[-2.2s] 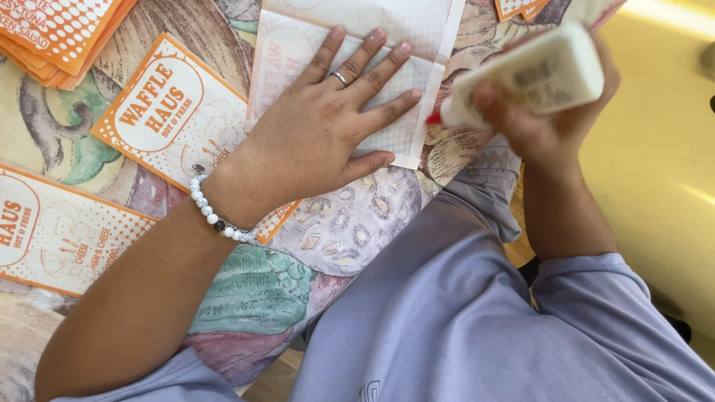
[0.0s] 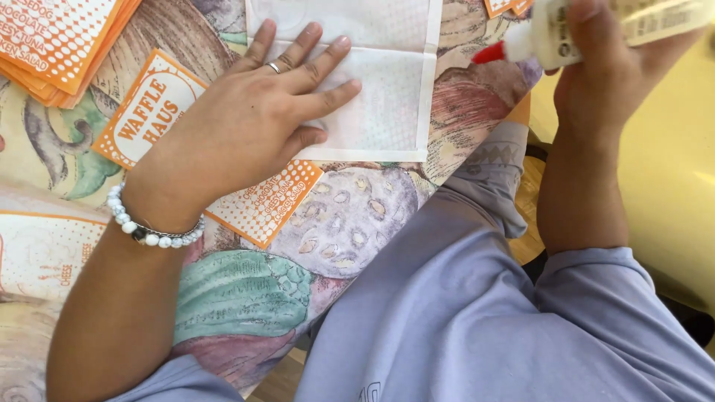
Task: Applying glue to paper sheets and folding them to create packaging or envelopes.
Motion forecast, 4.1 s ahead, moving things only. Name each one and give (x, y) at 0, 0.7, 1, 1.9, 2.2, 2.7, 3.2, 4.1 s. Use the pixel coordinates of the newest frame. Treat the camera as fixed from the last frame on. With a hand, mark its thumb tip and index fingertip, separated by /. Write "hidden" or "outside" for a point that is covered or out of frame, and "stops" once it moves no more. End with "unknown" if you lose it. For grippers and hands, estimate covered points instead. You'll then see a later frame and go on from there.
white glue bottle with red nozzle: (609, 22) (617, 23) (620, 24) (476, 94) (452, 130) (469, 109) (516, 72) hidden
orange and white Waffle Haus paper wrapper: (344, 50) (343, 49) (347, 27) (337, 56) (339, 59) (339, 62) (340, 63) (336, 57)
left hand: (318, 130)/(355, 85) (314, 144)/(355, 85) (368, 106)/(347, 26) (362, 133)/(372, 68) (359, 139)/(372, 74) stops

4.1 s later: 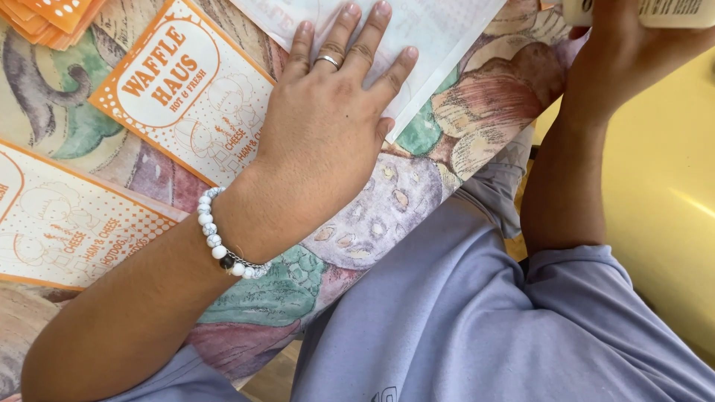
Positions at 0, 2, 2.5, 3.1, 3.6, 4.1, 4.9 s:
orange and white Waffle Haus paper wrapper: (374, 28) (406, 50) (415, 42) (442, 102) (449, 116) (560, 156) (529, 189)
left hand: (387, 125)/(413, 52) (382, 71)/outside (373, 76)/outside (395, 20)/outside (396, 109)/(388, 102) (543, 228)/(522, 93) (504, 163)/(500, 143)

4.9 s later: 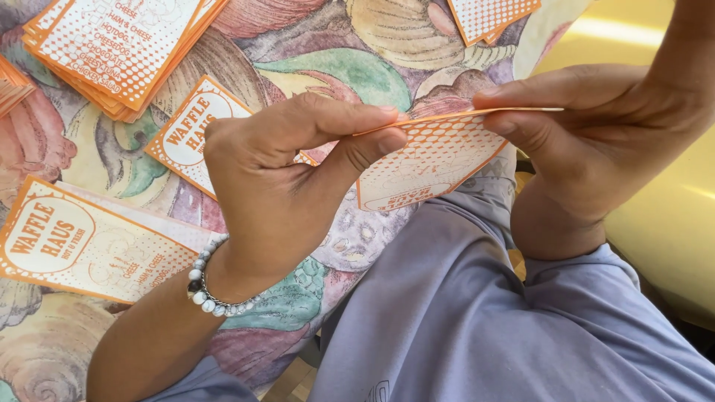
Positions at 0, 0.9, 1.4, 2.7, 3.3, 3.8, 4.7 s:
orange and white Waffle Haus paper wrapper: (433, 154) (409, 90) (432, 148) (437, 123) (412, 130) (406, 128) (406, 129)
left hand: (398, 132)/(385, 117) (339, 69)/(332, 68) (402, 118)/(392, 110) (369, 88)/(363, 92) (406, 184)/(385, 119) (399, 205)/(364, 138) (395, 207)/(363, 138)
right hand: (495, 97)/outside (477, 130)/outside (473, 148)/(520, 31) (534, 74)/(643, 3) (406, 104)/(407, 78) (431, 100)/(422, 74) (432, 93)/(424, 68)

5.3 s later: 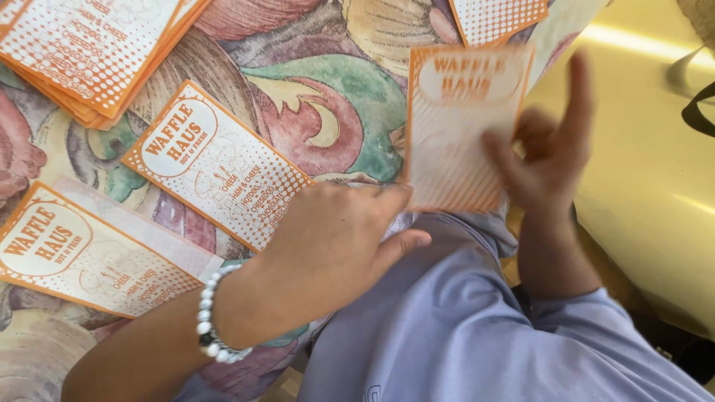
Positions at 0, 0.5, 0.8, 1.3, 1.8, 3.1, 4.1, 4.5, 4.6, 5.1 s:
orange and white Waffle Haus paper wrapper: (218, 170) (218, 170) (218, 170) (218, 170) (218, 170) (218, 170) (231, 180) (289, 140) (444, 72) (399, 134)
right hand: (493, 126)/(585, 62) outside outside (450, 16)/outside (342, 38)/(315, 18) (345, 175)/(333, 97) (301, 182)/(305, 164) (387, 94)/(395, 103) (570, 21)/(561, 43) (400, 272)/(394, 238)

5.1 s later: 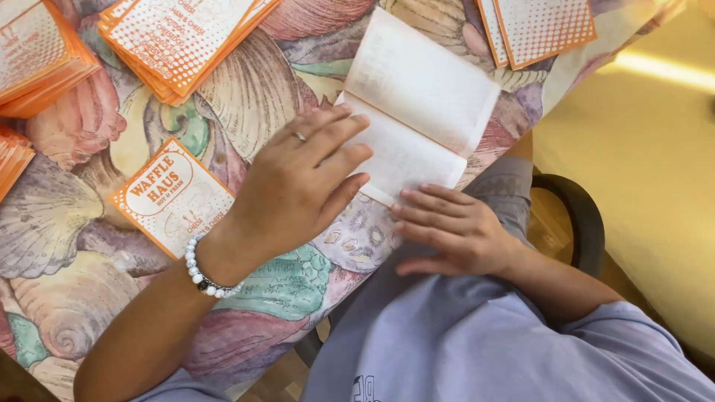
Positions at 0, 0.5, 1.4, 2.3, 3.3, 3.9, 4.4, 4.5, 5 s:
white glue bottle with red nozzle: hidden hidden hidden (639, 107) (454, 199) (448, 198) (455, 196) (480, 173) (482, 160)
left hand: (370, 173)/(369, 150) (370, 185)/(385, 135) (395, 176)/(419, 129) (395, 174)/(420, 139) (400, 201)/(424, 152) (403, 200)/(425, 151) stops
right hand: (402, 257)/(398, 223) (456, 177)/(443, 128) outside (666, 87)/(640, 82) (458, 200)/(492, 179) (450, 196)/(482, 173) (463, 192)/(504, 173) (493, 168)/(540, 155) (500, 155)/(537, 149)

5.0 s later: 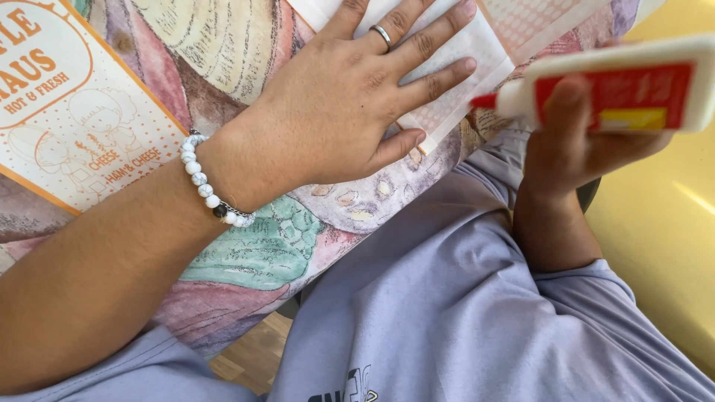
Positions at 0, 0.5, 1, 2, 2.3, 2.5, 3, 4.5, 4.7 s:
white glue bottle with red nozzle: (603, 93) (629, 72) (633, 75) (583, 129) (599, 112) (582, 124) (683, 87) (668, 40) (674, 33)
orange and white Waffle Haus paper wrapper: (475, 20) (471, 20) (474, 19) (473, 24) (473, 23) (475, 28) (426, 4) outside outside
left hand: (427, 142)/(476, 62) (423, 145)/(467, 47) (425, 142)/(474, 56) (427, 145)/(472, 57) (426, 148)/(470, 62) (427, 151)/(473, 59) (443, 125)/(455, 42) (382, 96)/(429, 44) (420, 85)/(455, 3)
right hand: (574, 82)/(631, 78) (610, 59)/(657, 55) (620, 57)/(659, 46) (560, 116)/(613, 101) (564, 107)/(609, 87) (553, 117)/(621, 104) (687, 71)/(707, 61) (663, 31)/(684, 9) (653, 47)/outside

